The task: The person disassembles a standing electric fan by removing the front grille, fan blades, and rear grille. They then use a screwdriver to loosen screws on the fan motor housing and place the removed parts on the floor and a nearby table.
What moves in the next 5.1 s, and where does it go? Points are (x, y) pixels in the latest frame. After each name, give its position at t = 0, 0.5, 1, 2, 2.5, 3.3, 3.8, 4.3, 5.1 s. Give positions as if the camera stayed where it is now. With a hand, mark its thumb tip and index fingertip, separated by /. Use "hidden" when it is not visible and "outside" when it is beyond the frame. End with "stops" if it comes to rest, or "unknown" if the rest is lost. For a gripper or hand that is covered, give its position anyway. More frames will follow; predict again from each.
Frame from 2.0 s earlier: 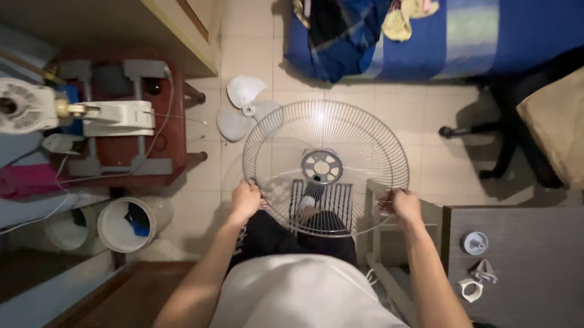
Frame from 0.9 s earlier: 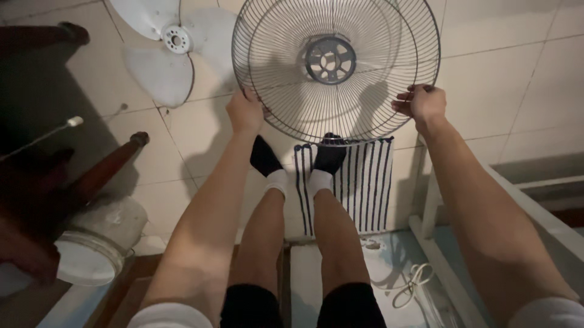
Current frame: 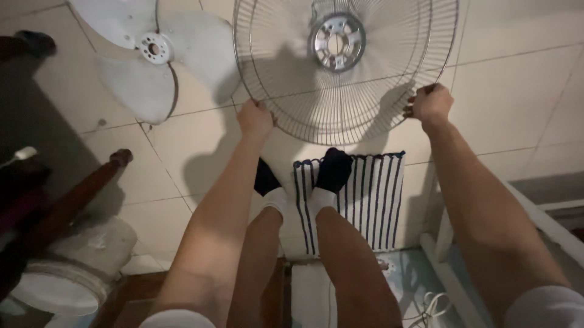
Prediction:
left hand: (261, 102)/(264, 106) (264, 108)/(266, 103) (293, 186)/(281, 191) outside outside outside outside outside unknown
right hand: (419, 91)/(417, 92) (404, 97)/(409, 91) (371, 200)/(367, 195) outside outside unknown

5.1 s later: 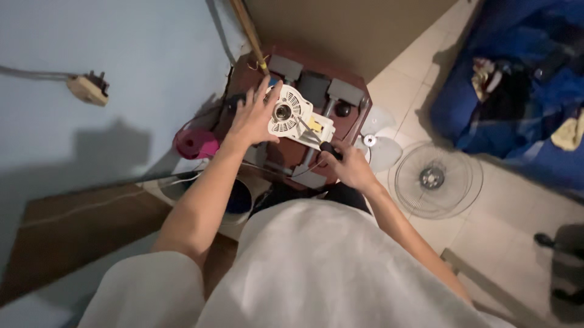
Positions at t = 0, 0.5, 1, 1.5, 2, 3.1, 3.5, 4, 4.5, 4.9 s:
black and yellow screwdriver: (322, 145) (322, 143) (318, 131) (317, 119) (319, 119) (309, 113) (320, 108) (317, 112) (328, 115) (330, 116)
left hand: (276, 144)/(279, 82) (282, 142)/(284, 84) (282, 143)/(284, 85) (284, 142)/(285, 84) (278, 137)/(286, 84) (286, 140)/(283, 80) (286, 136)/(287, 78) (287, 137)/(281, 75) (319, 105)/(336, 121) (332, 106)/(347, 108)
right hand: (325, 154)/(329, 144) (325, 153)/(328, 146) (328, 141)/(329, 139) (323, 116)/(330, 122) (321, 119)/(336, 116) (313, 122)/(314, 111) (326, 88)/(340, 92) (324, 119)/(334, 101) (332, 124)/(345, 104) (334, 127)/(351, 110)

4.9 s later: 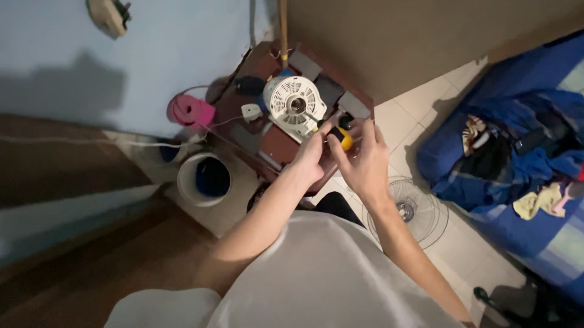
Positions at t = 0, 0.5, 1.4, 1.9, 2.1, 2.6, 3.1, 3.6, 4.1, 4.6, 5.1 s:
left hand: (329, 121)/(340, 127) (333, 118)/(335, 124) (324, 127)/(334, 121) (337, 115)/(339, 129) (336, 117)/(341, 129) (334, 116)/(339, 124) (322, 118)/(330, 120) (330, 121)/(339, 113) (333, 108)/(340, 116) (332, 108)/(341, 119) (327, 111)/(334, 119)
right hand: (331, 139)/(350, 129) (326, 143)/(344, 138) (330, 141)/(348, 127) (333, 152)/(332, 135) (332, 144)/(353, 131) (336, 153)/(330, 142) (340, 147)/(342, 130) (334, 141)/(350, 123) (340, 144)/(333, 132) (337, 139)/(341, 125) (341, 139)/(343, 123)

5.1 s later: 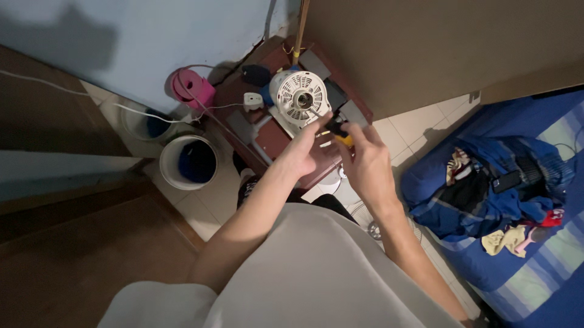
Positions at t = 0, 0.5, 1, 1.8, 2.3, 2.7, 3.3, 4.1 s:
left hand: (327, 118)/(332, 126) (330, 122)/(336, 124) (326, 125)/(335, 124) (328, 120)/(336, 122) (331, 125)/(336, 125) (329, 122)/(335, 124) (325, 123)/(331, 123) (317, 127)/(327, 128)
right hand: (339, 144)/(344, 129) (336, 143)/(353, 132) (335, 145)/(354, 128) (342, 147)/(348, 131) (339, 145)/(357, 134) (334, 157)/(335, 133) (336, 154)/(335, 134) (335, 139)/(333, 127)

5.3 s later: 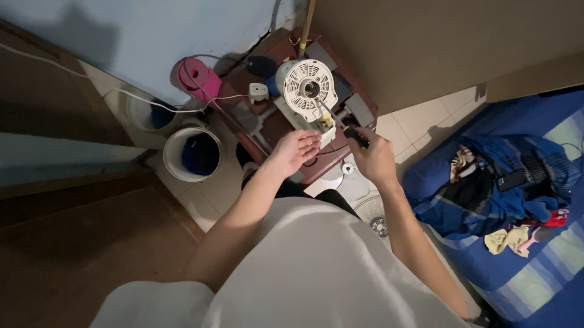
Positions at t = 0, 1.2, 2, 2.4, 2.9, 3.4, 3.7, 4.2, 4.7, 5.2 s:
black and yellow screwdriver: (348, 131) (379, 182) (404, 208) (388, 302) outside outside outside outside outside outside
small metal screw: hidden (345, 139) (344, 141) (394, 237) outside hidden hidden hidden hidden hidden
left hand: (305, 132)/(317, 134) (338, 141)/(345, 135) (333, 141)/(341, 131) (390, 235)/(397, 229) outside outside outside outside outside outside
right hand: (350, 140)/(357, 129) (384, 198)/(384, 181) (408, 221)/(399, 207) (384, 311)/(378, 296) outside outside outside outside outside outside

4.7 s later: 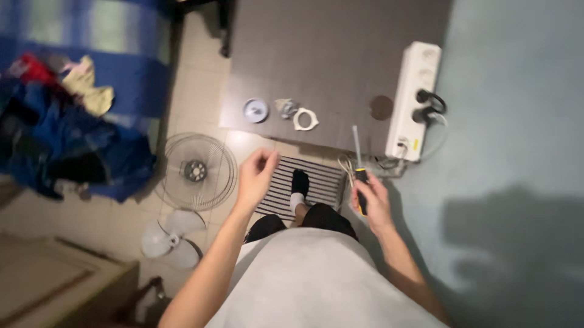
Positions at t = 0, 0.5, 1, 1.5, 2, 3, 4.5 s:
black and yellow screwdriver: (360, 173) (197, 252) outside outside outside outside outside
left hand: (278, 153)/(277, 160) (142, 324)/(158, 320) outside outside outside outside outside
right hand: (358, 182)/(354, 179) (203, 264)/(207, 260) outside outside outside outside outside

